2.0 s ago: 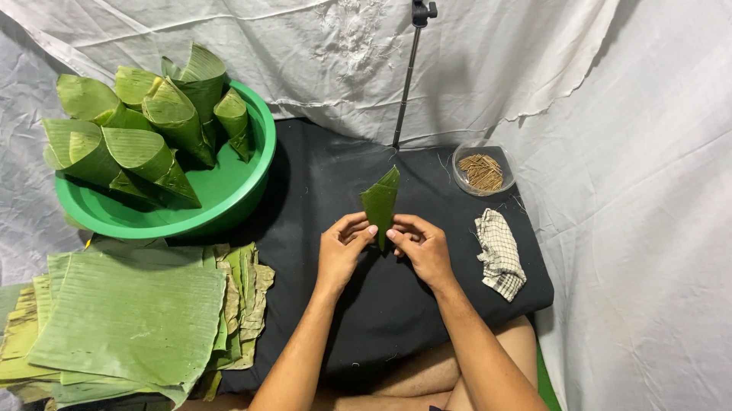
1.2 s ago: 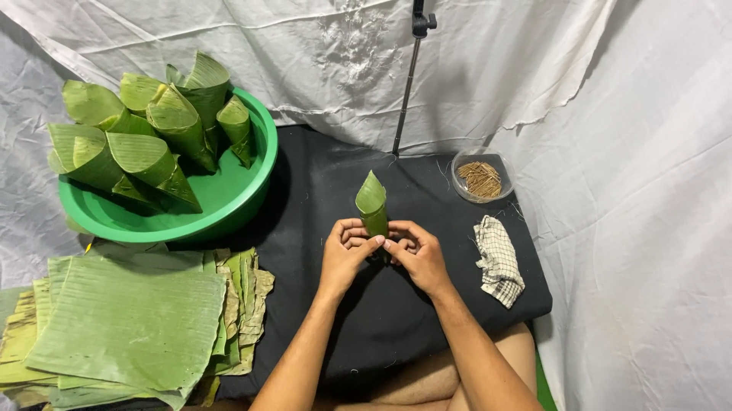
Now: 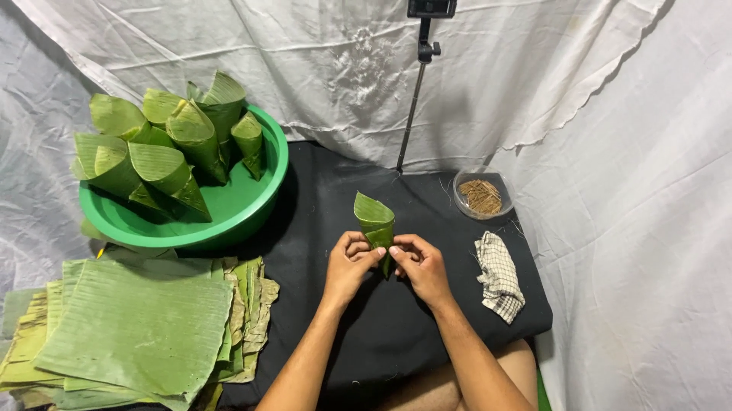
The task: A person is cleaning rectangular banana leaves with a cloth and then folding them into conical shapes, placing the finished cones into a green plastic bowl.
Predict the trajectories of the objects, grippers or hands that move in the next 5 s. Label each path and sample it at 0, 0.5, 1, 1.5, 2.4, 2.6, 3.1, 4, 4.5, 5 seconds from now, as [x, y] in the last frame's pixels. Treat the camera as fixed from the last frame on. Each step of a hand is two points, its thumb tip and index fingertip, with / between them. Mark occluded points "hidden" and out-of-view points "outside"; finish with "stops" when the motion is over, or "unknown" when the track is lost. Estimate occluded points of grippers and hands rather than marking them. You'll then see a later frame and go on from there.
folded banana leaf cone: [376, 227] [375, 233] [288, 222] [147, 190] [151, 193] [146, 204] stops
rectangular banana leaf sheet: [137, 326] [137, 326] [137, 326] [137, 326] [137, 326] [137, 326] [168, 315] [281, 283] [403, 274] [404, 284]
left hand: [384, 252]/[370, 241] [376, 246]/[370, 243] [294, 247]/[276, 229] [166, 207]/[145, 203] [148, 209]/[142, 211] [114, 226]/[110, 221] [129, 284]/[98, 270] [195, 280]/[200, 276] [330, 263]/[335, 262] [341, 284]/[338, 268]
right hand: [393, 252]/[393, 243] [390, 251]/[391, 244] [311, 246]/[313, 234] [192, 204]/[190, 194] [191, 203]/[194, 197] [196, 191]/[196, 184] [243, 290]/[250, 267] [341, 239]/[334, 236] [460, 247]/[456, 239] [493, 270]/[487, 258]

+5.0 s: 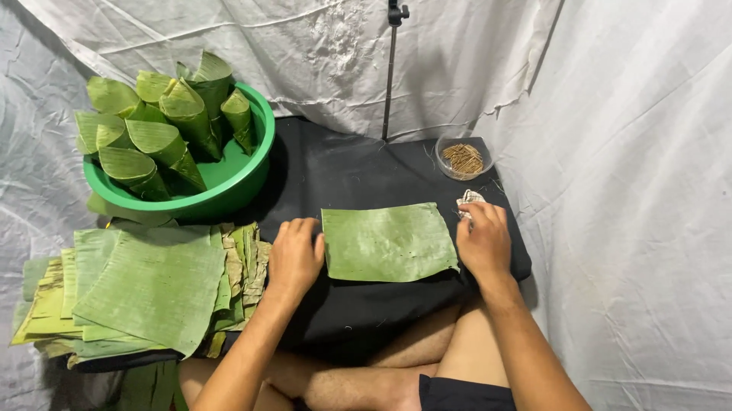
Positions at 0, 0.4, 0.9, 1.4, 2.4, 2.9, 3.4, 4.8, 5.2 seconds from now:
white checkered cloth: [474, 210] [475, 209] [335, 202] [349, 210] [423, 186] [315, 225] [381, 215] [318, 230] [369, 223]
left hand: [318, 239]/[315, 225] [320, 263]/[321, 232] [321, 268]/[319, 235] [318, 265]/[318, 233] [321, 268]/[316, 237] [321, 270]/[316, 244] [321, 266]/[315, 242] stops
right hand: [464, 221]/[458, 210] [474, 228]/[468, 216] [344, 226]/[331, 209] [359, 236]/[344, 216] [430, 211]/[418, 192] [329, 252]/[315, 231] [393, 243]/[377, 221] [331, 259]/[317, 234] [380, 252]/[366, 227]

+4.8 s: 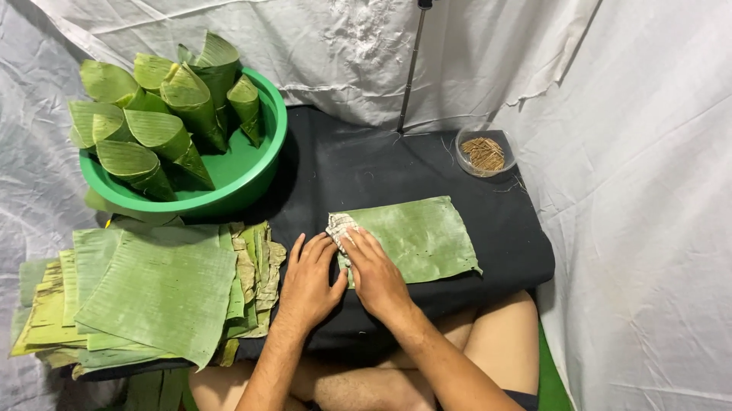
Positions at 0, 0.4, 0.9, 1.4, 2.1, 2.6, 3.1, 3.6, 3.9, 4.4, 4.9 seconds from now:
white checkered cloth: [342, 234] [408, 222] [483, 218] [416, 215] [390, 233] [471, 225] [423, 234] [371, 257] [419, 250] [485, 245] [479, 241]
right hand: [355, 264]/[340, 238] [406, 257]/[392, 231] [473, 246]/[461, 221] [421, 240]/[398, 220] [399, 263]/[386, 242] [468, 250]/[455, 229] [419, 249]/[400, 227] [370, 285]/[358, 264] [407, 278]/[394, 258] [458, 271]/[449, 250] [496, 256]/[492, 232]

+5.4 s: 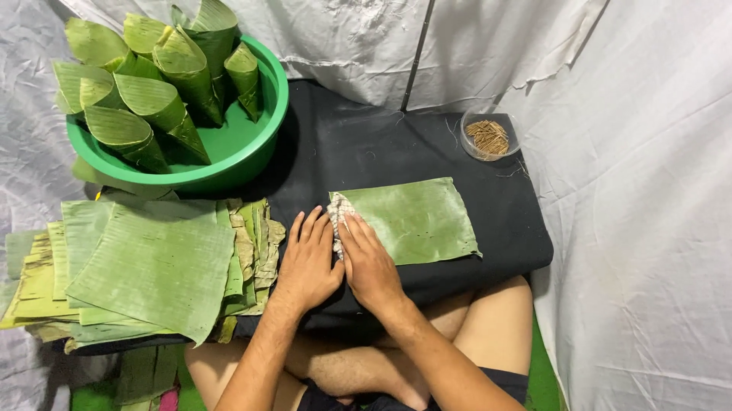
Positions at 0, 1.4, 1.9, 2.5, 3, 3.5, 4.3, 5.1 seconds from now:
rectangular banana leaf sheet: [404, 223] [404, 223] [404, 223] [407, 194] [413, 195] [403, 214] stops
white checkered cloth: [341, 215] [562, 198] [607, 234] [607, 234] [607, 234] [563, 209] [378, 173] [443, 183]
left hand: [338, 265]/[332, 223] [340, 267]/[334, 220] [342, 207]/[334, 189] [330, 168]/[325, 165] [345, 227]/[350, 223] [345, 236]/[352, 215] [346, 236]/[347, 212] [346, 237]/[344, 213]
right hand: [345, 249]/[337, 223] [500, 229]/[495, 206] [474, 187]/[468, 173] [459, 159]/[454, 152] [477, 216]/[469, 212] [487, 228]/[492, 203] [355, 192]/[341, 176] [413, 201]/[399, 186]

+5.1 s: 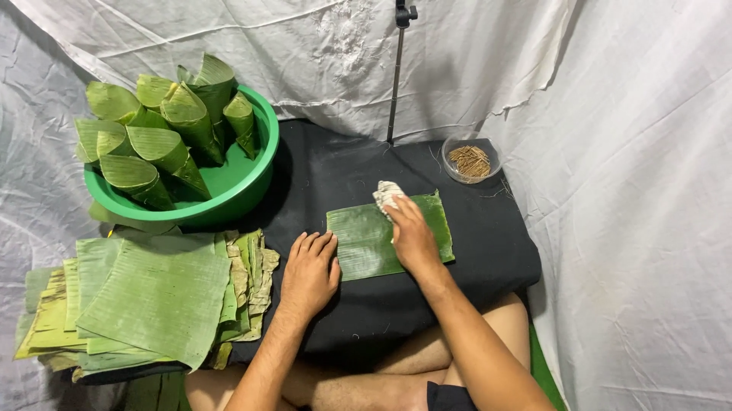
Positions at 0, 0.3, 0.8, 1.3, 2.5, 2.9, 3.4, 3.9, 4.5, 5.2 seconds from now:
white checkered cloth: [389, 202] [418, 200] [442, 192] [314, 229] [422, 207] [388, 200] [314, 230] [356, 219] [422, 213] [337, 217]
left hand: [335, 261]/[334, 238] [335, 261]/[334, 239] [336, 261]/[336, 242] [333, 274]/[331, 255] [334, 273]/[333, 254] [337, 273]/[332, 259] [333, 273]/[332, 262] [334, 272]/[332, 263] [333, 273]/[331, 264] [330, 280]/[332, 267]
right hand: [399, 223]/[384, 210] [426, 220]/[412, 204] [453, 208]/[437, 192] [340, 244]/[326, 230] [436, 230]/[428, 212] [410, 228]/[398, 209] [341, 260]/[326, 240] [384, 252]/[370, 234] [443, 243]/[429, 225] [381, 249]/[360, 230]

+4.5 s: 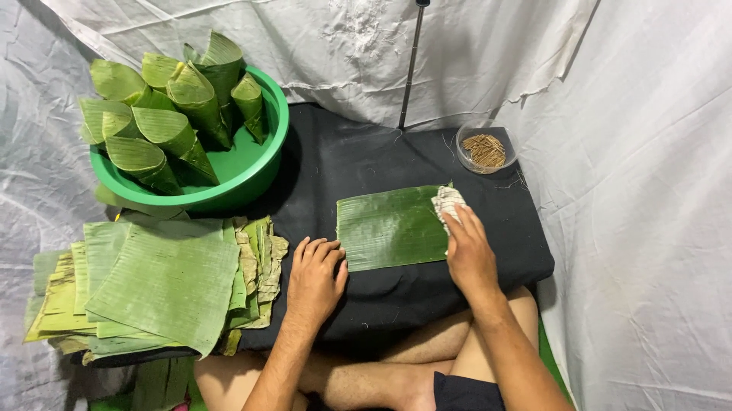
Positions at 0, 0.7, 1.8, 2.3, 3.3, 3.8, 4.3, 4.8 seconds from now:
white checkered cloth: [448, 207] [377, 207] [441, 216] [478, 202] [377, 241] [449, 228] [457, 225] [502, 210]
left hand: [343, 263]/[341, 253] [341, 270]/[342, 256] [339, 269]/[341, 259] [339, 268]/[342, 258] [338, 269]/[337, 263] [338, 269]/[338, 262] [339, 216]/[344, 207] [344, 215]/[348, 206]
right hand: [456, 235]/[442, 216] [393, 239]/[373, 220] [449, 245]/[439, 224] [485, 231]/[475, 210] [390, 274]/[375, 250] [453, 258]/[445, 234] [461, 255]/[454, 230] [502, 237]/[500, 215]

